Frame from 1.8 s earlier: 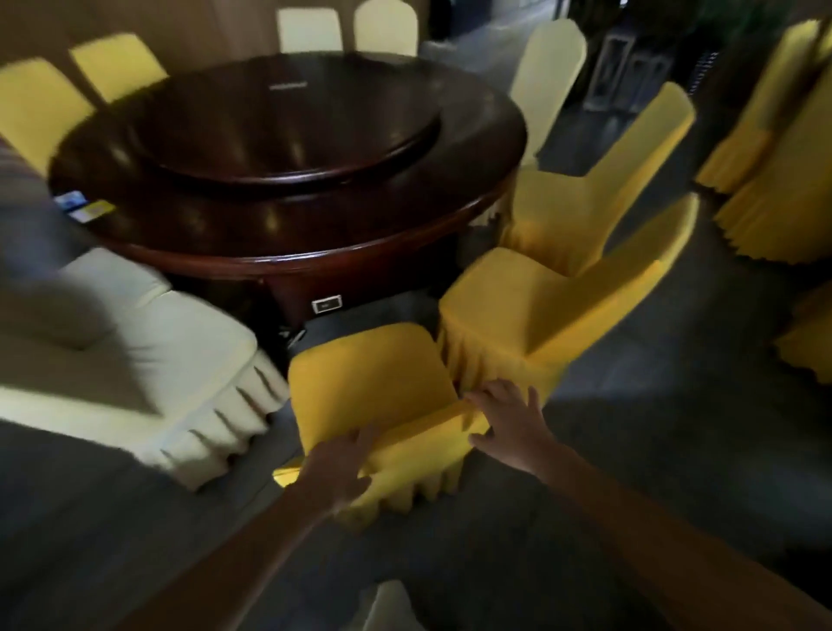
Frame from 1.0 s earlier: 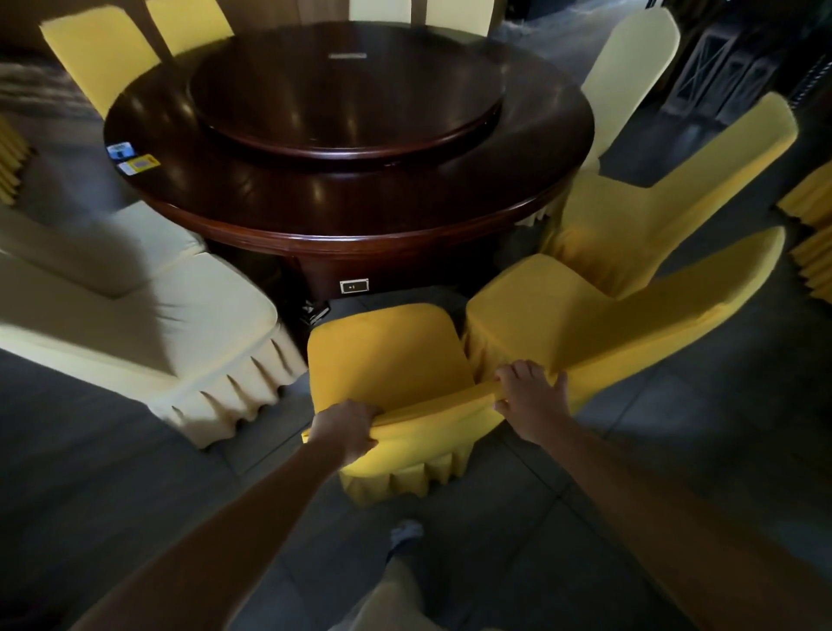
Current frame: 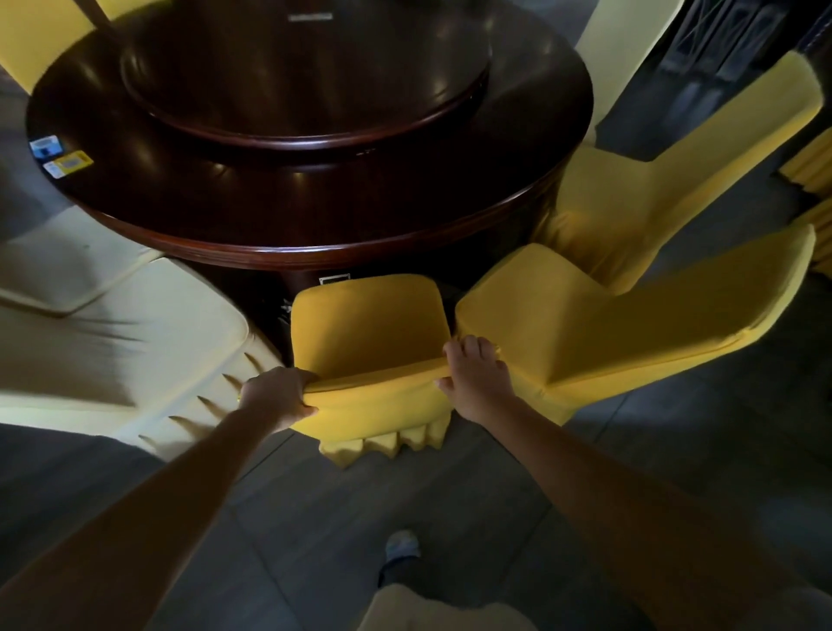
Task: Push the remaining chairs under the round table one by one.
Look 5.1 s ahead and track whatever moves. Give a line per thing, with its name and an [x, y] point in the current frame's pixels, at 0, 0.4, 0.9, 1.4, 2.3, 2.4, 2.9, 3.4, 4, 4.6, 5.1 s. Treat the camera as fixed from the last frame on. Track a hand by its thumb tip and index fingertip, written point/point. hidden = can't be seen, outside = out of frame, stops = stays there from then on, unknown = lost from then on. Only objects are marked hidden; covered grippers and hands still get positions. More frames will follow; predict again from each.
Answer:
yellow covered chair: [585, 338] [585, 338] [585, 338] [585, 338] [585, 338] [585, 338] [585, 326] [560, 307] [552, 302] [552, 294] [551, 291]
left hand: [318, 409]/[319, 380] [359, 417]/[337, 388] [582, 333]/[526, 266] [721, 297]/[662, 219] [774, 226]/[719, 184] [801, 240]/[713, 211] [752, 303]/[724, 290] [693, 284]/[670, 273] [658, 277]/[626, 272] [555, 341]/[514, 300] [465, 372]/[447, 343]
right hand: [437, 377]/[448, 350] [440, 377]/[450, 350] [600, 347]/[590, 308] [740, 294]/[728, 247] [800, 240]/[765, 206] [810, 246]/[758, 226] [777, 263]/[750, 252] [733, 248]/[705, 230] [712, 246]/[686, 231] [675, 279]/[626, 262] [633, 292]/[603, 277]

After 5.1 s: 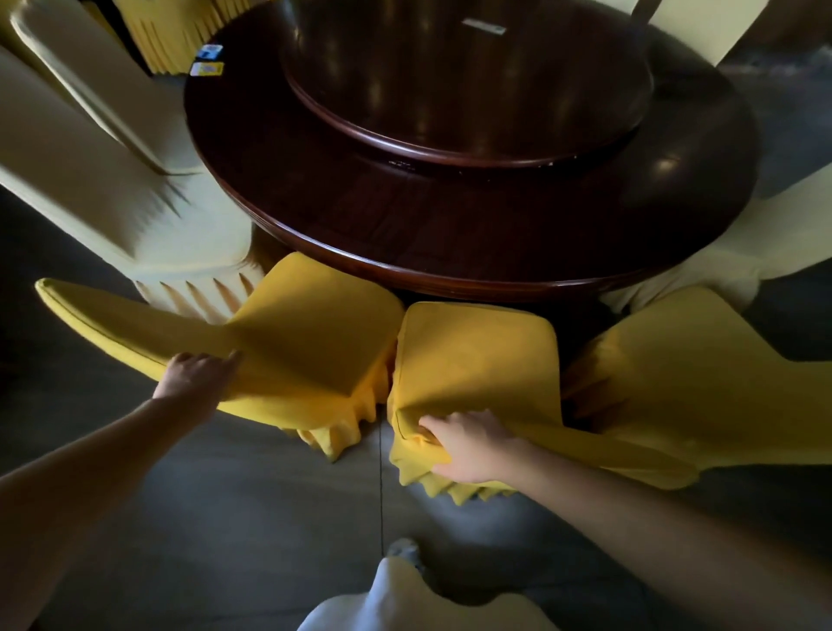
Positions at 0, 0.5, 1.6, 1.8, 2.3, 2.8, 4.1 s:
yellow covered chair: [273, 358] [280, 373] [456, 348] stops
yellow covered chair: [481, 406] [482, 404] [588, 392] stops
left hand: [216, 396]/[235, 361] [253, 405]/[253, 397] [487, 404]/[498, 343] [596, 407]/[602, 335] outside outside outside
right hand: [428, 459]/[424, 419] [429, 460]/[422, 421] [478, 435]/[474, 384] [605, 432]/[614, 378] outside outside outside

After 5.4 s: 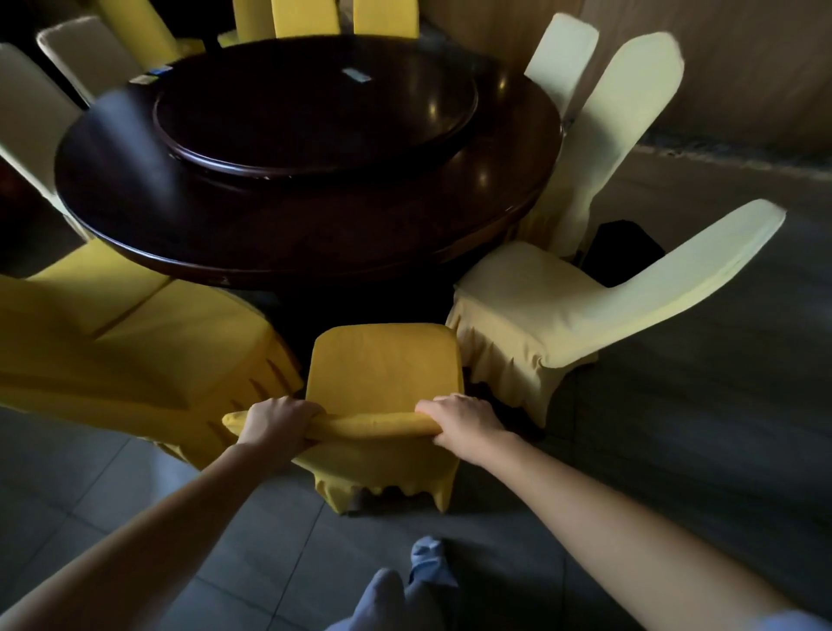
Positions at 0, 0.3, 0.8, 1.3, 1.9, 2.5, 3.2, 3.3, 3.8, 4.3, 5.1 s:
yellow covered chair: [383, 414] [385, 421] [387, 424] [393, 400] [394, 389] stops
left hand: [327, 430]/[327, 399] [322, 445]/[331, 411] [334, 478]/[341, 441] [356, 410]/[366, 384] [367, 398]/[360, 369] [542, 346]/[528, 302] [776, 280]/[741, 249] [766, 273]/[736, 254] [728, 268]/[714, 248] [726, 283]/[717, 260] [663, 287]/[664, 263]
right hand: [430, 432]/[420, 416] [440, 448]/[410, 427] [464, 434]/[445, 438] [471, 403]/[441, 389] [462, 383]/[439, 369] [571, 329]/[569, 317] [767, 258]/[742, 242] [774, 249]/[745, 235] [759, 231]/[742, 221] [753, 245]/[745, 237] [716, 262]/[698, 253]

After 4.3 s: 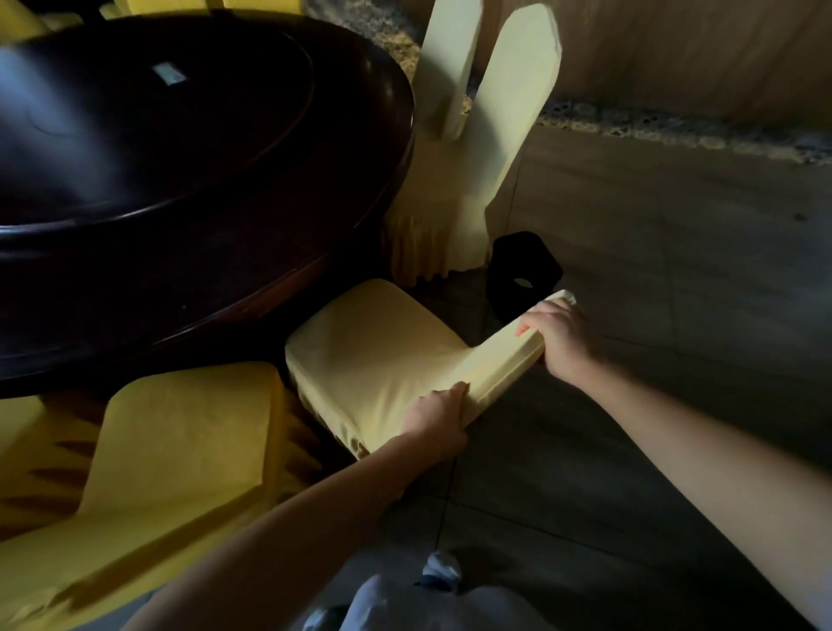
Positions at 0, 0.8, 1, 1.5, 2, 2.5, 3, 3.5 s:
yellow covered chair: [175, 488] [175, 488] [175, 488] [175, 488] [180, 489] [179, 485] [199, 473] [211, 469]
cream covered chair: [429, 364] [395, 375] [380, 369] [361, 378] [344, 382] stops
left hand: [464, 425]/[470, 379] [370, 438]/[388, 394] [354, 416]/[371, 375] [266, 480]/[259, 441] outside outside [87, 569]/[66, 551] [138, 533]/[116, 515]
right hand: [534, 347]/[520, 338] [474, 380]/[452, 367] [457, 358]/[432, 350] [384, 402]/[374, 362] [100, 594]/[109, 535] outside/[36, 597] [124, 554]/[117, 544] [167, 504]/[158, 504]

